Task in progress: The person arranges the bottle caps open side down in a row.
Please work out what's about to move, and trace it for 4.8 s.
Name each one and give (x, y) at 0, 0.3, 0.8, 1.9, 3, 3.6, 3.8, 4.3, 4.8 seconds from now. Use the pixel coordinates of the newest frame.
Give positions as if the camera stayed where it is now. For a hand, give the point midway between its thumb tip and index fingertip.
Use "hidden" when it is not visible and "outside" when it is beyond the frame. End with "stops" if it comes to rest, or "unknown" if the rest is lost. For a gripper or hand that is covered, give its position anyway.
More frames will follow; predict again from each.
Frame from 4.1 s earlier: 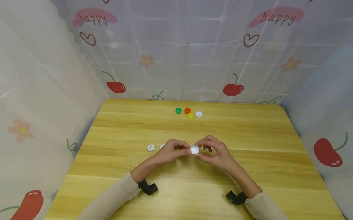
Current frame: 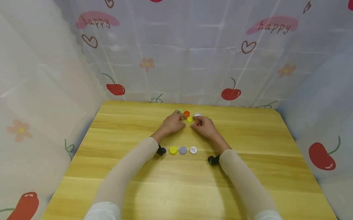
yellow bottle cap with print: (190, 119) (188, 121) (189, 123) (193, 144) (193, 150) (189, 146) (190, 148) (191, 146) (192, 150)
left hand: (188, 121) (191, 123) (189, 123) (193, 145) (190, 151) (185, 148) (186, 149) (190, 148) (192, 151)
right hand: (193, 122) (192, 123) (192, 124) (197, 146) (195, 152) (193, 148) (192, 150) (192, 148) (195, 152)

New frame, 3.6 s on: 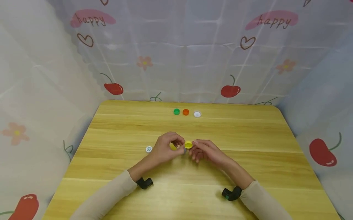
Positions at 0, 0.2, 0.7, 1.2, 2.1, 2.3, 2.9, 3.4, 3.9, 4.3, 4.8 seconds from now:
yellow bottle cap with print: (189, 145) (189, 147) (190, 144) (192, 148) (203, 149) stops
plain white bottle cap: (197, 114) (197, 114) (197, 114) (197, 114) (197, 114) (197, 114) (197, 114) (198, 115) (198, 117) (197, 121) (198, 140)
left hand: (185, 147) (186, 148) (189, 146) (192, 150) (204, 150) (203, 150) (195, 126) (196, 116) (198, 117) (197, 122) (197, 140)
right hand: (193, 146) (192, 148) (192, 147) (194, 151) (204, 151) (204, 151) (205, 129) (199, 116) (199, 118) (199, 122) (201, 141)

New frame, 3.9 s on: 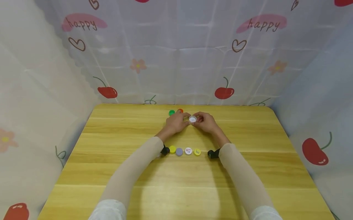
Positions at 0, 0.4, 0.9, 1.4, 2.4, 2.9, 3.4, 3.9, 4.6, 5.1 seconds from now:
plain white bottle cap: (192, 119) (192, 124) (192, 142) (192, 148) (188, 147) (188, 149) (191, 150) (192, 152) (202, 156) (211, 152)
left hand: (193, 119) (192, 124) (191, 143) (191, 149) (186, 149) (184, 150) (189, 151) (192, 154) (201, 157) (212, 153)
right hand: (194, 120) (194, 124) (195, 143) (195, 150) (191, 149) (192, 149) (194, 152) (196, 155) (205, 158) (215, 154)

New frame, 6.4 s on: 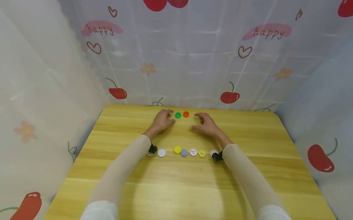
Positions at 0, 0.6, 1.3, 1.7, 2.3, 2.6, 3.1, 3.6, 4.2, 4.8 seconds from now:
green bottle cap: (178, 115) (180, 117) (181, 115) (188, 130) (192, 147) (192, 150) (190, 149) (193, 154) (193, 148) (201, 151)
left hand: (176, 116) (179, 118) (182, 117) (188, 131) (189, 148) (189, 151) (188, 151) (190, 155) (193, 150) (201, 153)
right hand: (194, 121) (181, 117) (181, 117) (191, 132) (194, 150) (194, 151) (195, 149) (196, 156) (195, 152) (203, 154)

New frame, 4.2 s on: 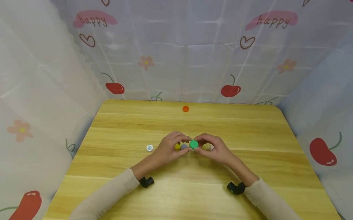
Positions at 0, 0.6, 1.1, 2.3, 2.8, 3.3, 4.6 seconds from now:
green bottle cap: (194, 144) (202, 147) (225, 148) (228, 149) stops
orange bottle cap: (186, 109) (186, 109) (186, 109) (186, 109) (186, 109) (187, 111) (191, 135)
left hand: (193, 146) (202, 148) (224, 149) (185, 118) (186, 109) (187, 112) (189, 136)
right hand: (196, 147) (204, 150) (226, 150) (204, 129) (190, 111) (189, 112) (193, 137)

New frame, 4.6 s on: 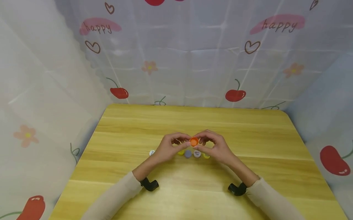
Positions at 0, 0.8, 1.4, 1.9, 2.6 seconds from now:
orange bottle cap: (194, 142) (195, 147) (196, 155) (196, 148) (202, 152)
left hand: (192, 142) (192, 148) (193, 157) (193, 151) (202, 154)
right hand: (197, 143) (197, 148) (198, 155) (198, 150) (204, 155)

